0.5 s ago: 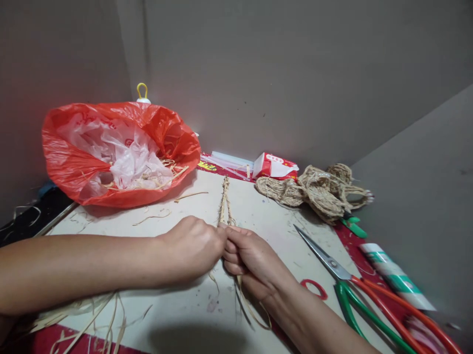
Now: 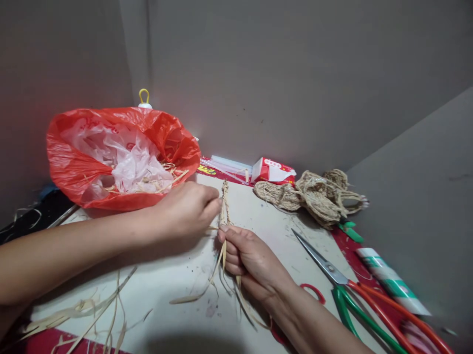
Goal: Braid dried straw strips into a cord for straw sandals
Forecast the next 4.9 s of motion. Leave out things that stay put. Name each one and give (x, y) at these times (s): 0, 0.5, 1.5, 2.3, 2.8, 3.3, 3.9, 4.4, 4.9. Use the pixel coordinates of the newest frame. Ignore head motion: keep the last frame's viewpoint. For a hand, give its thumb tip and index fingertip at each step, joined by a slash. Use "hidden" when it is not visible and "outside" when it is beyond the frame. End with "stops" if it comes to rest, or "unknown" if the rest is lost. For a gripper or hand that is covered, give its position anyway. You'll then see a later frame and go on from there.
bunch of loose straw strips: (81, 311) (81, 311) (81, 311) (81, 311) (81, 311) (81, 311) (81, 311) (81, 311) (96, 334)
left hand: (219, 216)/(211, 231) (219, 229)/(213, 241) (221, 237)/(216, 242) (232, 234)/(218, 241) (233, 233)/(224, 241) (238, 242)/(230, 249) (217, 214)/(201, 223) (161, 207)/(158, 212) (115, 307)/(122, 304)
right hand: (219, 226)/(225, 241) (216, 231)/(220, 245) (220, 239)/(224, 254) (219, 248)/(217, 260) (214, 291)/(217, 302) (220, 225)/(231, 249) (225, 224)/(242, 245) (222, 228)/(238, 249) (221, 229)/(237, 251)

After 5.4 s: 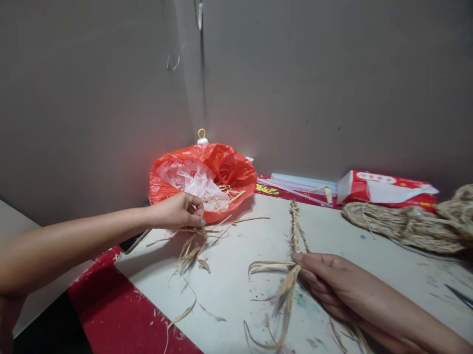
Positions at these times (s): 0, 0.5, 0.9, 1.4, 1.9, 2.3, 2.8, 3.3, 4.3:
bunch of loose straw strips: (192, 244) (192, 224) (198, 243) (207, 248) (199, 245) (204, 251) stops
left hand: (207, 225)/(199, 222) (201, 211)/(202, 216) (182, 225)/(166, 231) (214, 245)/(202, 243) (212, 232)/(208, 229) (202, 217)/(199, 224) (198, 229)/(192, 233) (192, 212)/(199, 219) (199, 244)/(190, 252)

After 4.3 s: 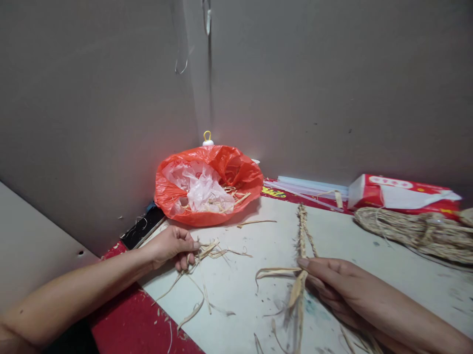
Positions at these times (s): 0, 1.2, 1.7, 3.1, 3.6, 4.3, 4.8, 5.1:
bunch of loose straw strips: (208, 251) (228, 261) (221, 250) (207, 233) stops
single straw strip: hidden hidden hidden (216, 166) (278, 257) (291, 265) hidden hidden
left hand: (204, 245)/(194, 252) (251, 243)/(251, 239) (234, 253)/(231, 254) (227, 160)/(226, 164) (281, 257)/(277, 259) (289, 267)/(296, 266) (293, 261)/(289, 270) (287, 262)/(286, 272)
right hand: (294, 257)/(323, 286) (294, 257)/(327, 290) (292, 255)/(323, 289) (291, 253)/(319, 288) (294, 251)/(325, 287) (296, 254)/(325, 289) (294, 257)/(314, 285) (286, 259)/(302, 285)

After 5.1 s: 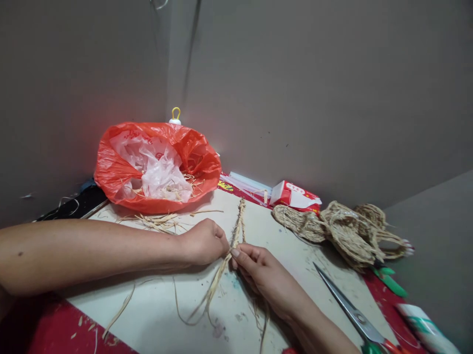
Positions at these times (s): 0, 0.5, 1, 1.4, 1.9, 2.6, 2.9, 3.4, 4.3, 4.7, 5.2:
left hand: (229, 250)/(227, 259) (230, 261)/(231, 265) (230, 248)/(230, 251) (237, 254)/(234, 264) (240, 254)/(232, 261) (240, 256)/(231, 262) (244, 257)/(232, 258) (259, 257)/(236, 260) (246, 254)/(234, 255) (240, 253)/(232, 257) (231, 255)/(225, 267)
right hand: (228, 247)/(235, 268) (230, 247)/(246, 266) (230, 246)/(241, 267) (230, 252)/(237, 268) (232, 258)/(241, 274) (237, 257)/(243, 276) (229, 261)/(229, 283) (231, 279)/(225, 279) (235, 245)/(237, 270) (235, 246)/(249, 274) (229, 247)/(240, 270)

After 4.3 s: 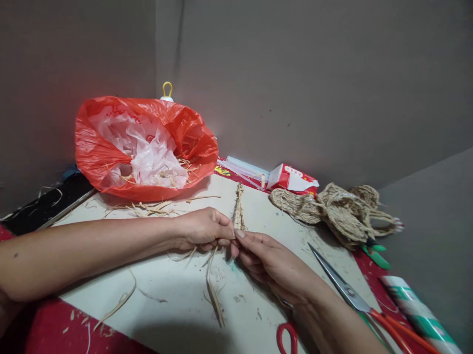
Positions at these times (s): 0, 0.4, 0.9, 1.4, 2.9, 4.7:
braided straw cord: (239, 221) (238, 220) (237, 221) (236, 217) (227, 223) (237, 230)
left hand: (246, 240)/(233, 241) (239, 239)/(230, 243) (229, 241)/(222, 253) (232, 255)/(231, 264) (227, 249)/(225, 253) (245, 243)/(224, 248)
right hand: (234, 230)/(235, 256) (234, 232)/(248, 259) (228, 233)/(238, 256) (231, 233)/(236, 251) unknown

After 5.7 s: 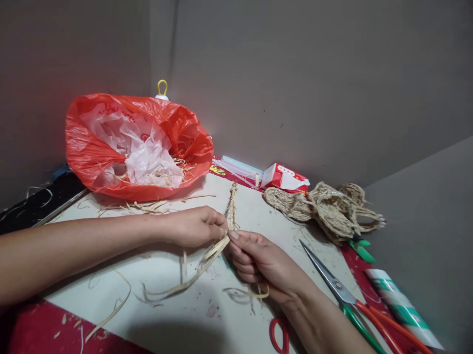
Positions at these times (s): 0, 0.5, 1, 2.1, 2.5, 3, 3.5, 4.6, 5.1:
braided straw cord: (231, 223) (230, 223) (227, 226) (230, 229) (232, 228) (233, 227) (235, 232) (238, 230) (236, 225)
left hand: (229, 234)/(222, 245) (222, 255)/(223, 260) (216, 222)/(219, 228) (235, 244)/(223, 253) (240, 247)/(226, 254) (245, 246)/(227, 253) (234, 249)/(225, 254) (245, 242)/(231, 249) (246, 240)/(228, 246)
right hand: (228, 232)/(243, 256) (220, 234)/(234, 260) (219, 239)/(221, 252) (226, 250)/(232, 266) (229, 249)/(241, 266) (228, 247)/(240, 264) (234, 249)/(244, 269) unknown

